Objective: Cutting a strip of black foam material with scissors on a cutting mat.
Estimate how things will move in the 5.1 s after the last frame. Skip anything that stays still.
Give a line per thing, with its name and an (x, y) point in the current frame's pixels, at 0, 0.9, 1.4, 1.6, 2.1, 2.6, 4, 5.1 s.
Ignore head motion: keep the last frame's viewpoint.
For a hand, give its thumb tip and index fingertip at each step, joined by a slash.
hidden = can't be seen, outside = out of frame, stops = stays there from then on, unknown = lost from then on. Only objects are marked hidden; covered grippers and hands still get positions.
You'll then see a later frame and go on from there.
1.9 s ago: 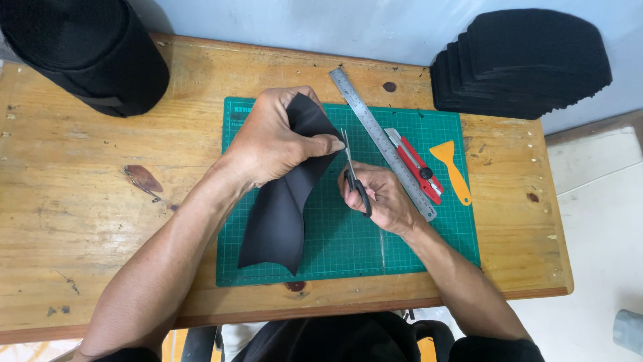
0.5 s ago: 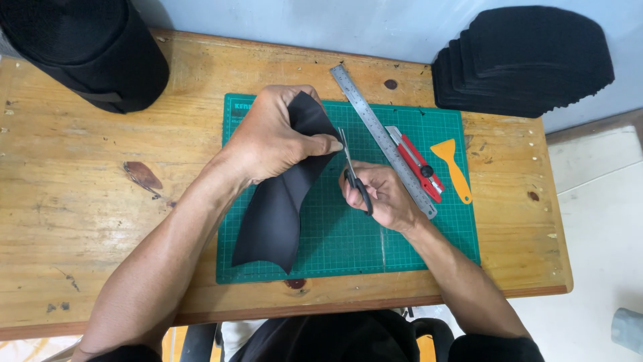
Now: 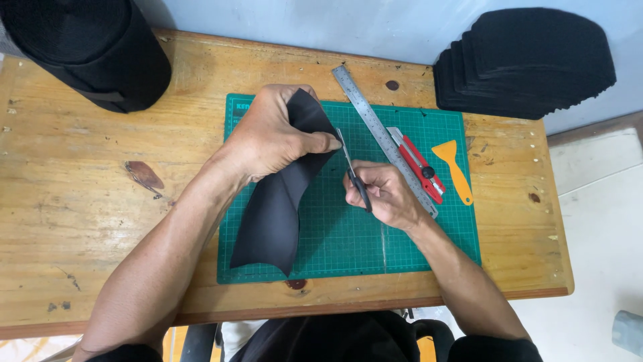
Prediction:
black foam strip: (282, 187) (309, 174) (317, 183) (320, 184) (321, 187) (318, 188) (314, 189) (298, 174)
black-handled scissors: (352, 171) (366, 159) (364, 160) (362, 162) (362, 161) (360, 162) (360, 162) (366, 152)
left hand: (329, 141)/(321, 131) (340, 111)/(326, 102) (351, 123)/(333, 114) (347, 119)/(330, 113) (344, 120)/(329, 114) (341, 121)/(327, 116) (340, 121)/(327, 117) (325, 110)/(311, 107)
right hand: (340, 195)/(350, 206) (351, 180)/(357, 193) (348, 176)/(353, 191) (349, 180)/(352, 197) (348, 180)/(353, 196) (346, 179)/(350, 193) (345, 181)/(351, 197) (351, 168)/(351, 194)

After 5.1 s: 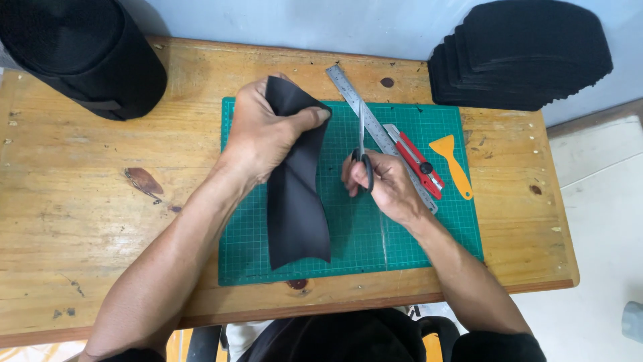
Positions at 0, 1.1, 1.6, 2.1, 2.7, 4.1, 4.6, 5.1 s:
black foam strip: (295, 175) (297, 196) (307, 181) (260, 185) (291, 199) (311, 179) stops
black-handled scissors: (362, 151) (427, 111) (431, 104) (423, 106) (406, 118) (370, 149) (359, 156) (356, 157)
left hand: (319, 111)/(305, 108) (339, 150)/(331, 141) (339, 129)/(330, 118) (291, 84)/(312, 105) (342, 130)/(344, 132) (330, 111)/(314, 94) (331, 114)/(314, 95) (334, 120)/(318, 103)
right hand: (348, 167)/(349, 193) (397, 126)/(413, 117) (403, 120)/(422, 113) (397, 122)/(411, 117) (380, 139)/(401, 121) (354, 170)/(361, 183) (348, 175)/(355, 191) (345, 175)/(356, 193)

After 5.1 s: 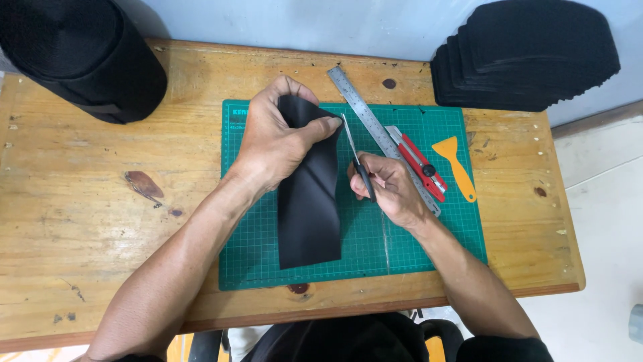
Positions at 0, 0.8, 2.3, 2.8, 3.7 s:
black foam strip: (308, 184) (307, 185) (309, 225) (335, 158) (366, 81)
black-handled scissors: (357, 160) (355, 161) (378, 141) (423, 108) (463, 110)
left hand: (334, 123)/(318, 105) (328, 122)/(316, 103) (360, 183)/(349, 129) (299, 105)/(281, 83) (313, 98)/(275, 99)
right hand: (346, 178)/(357, 196) (344, 180)/(359, 200) (361, 163)/(383, 137) (399, 125)/(423, 116) (436, 118)/(446, 103)

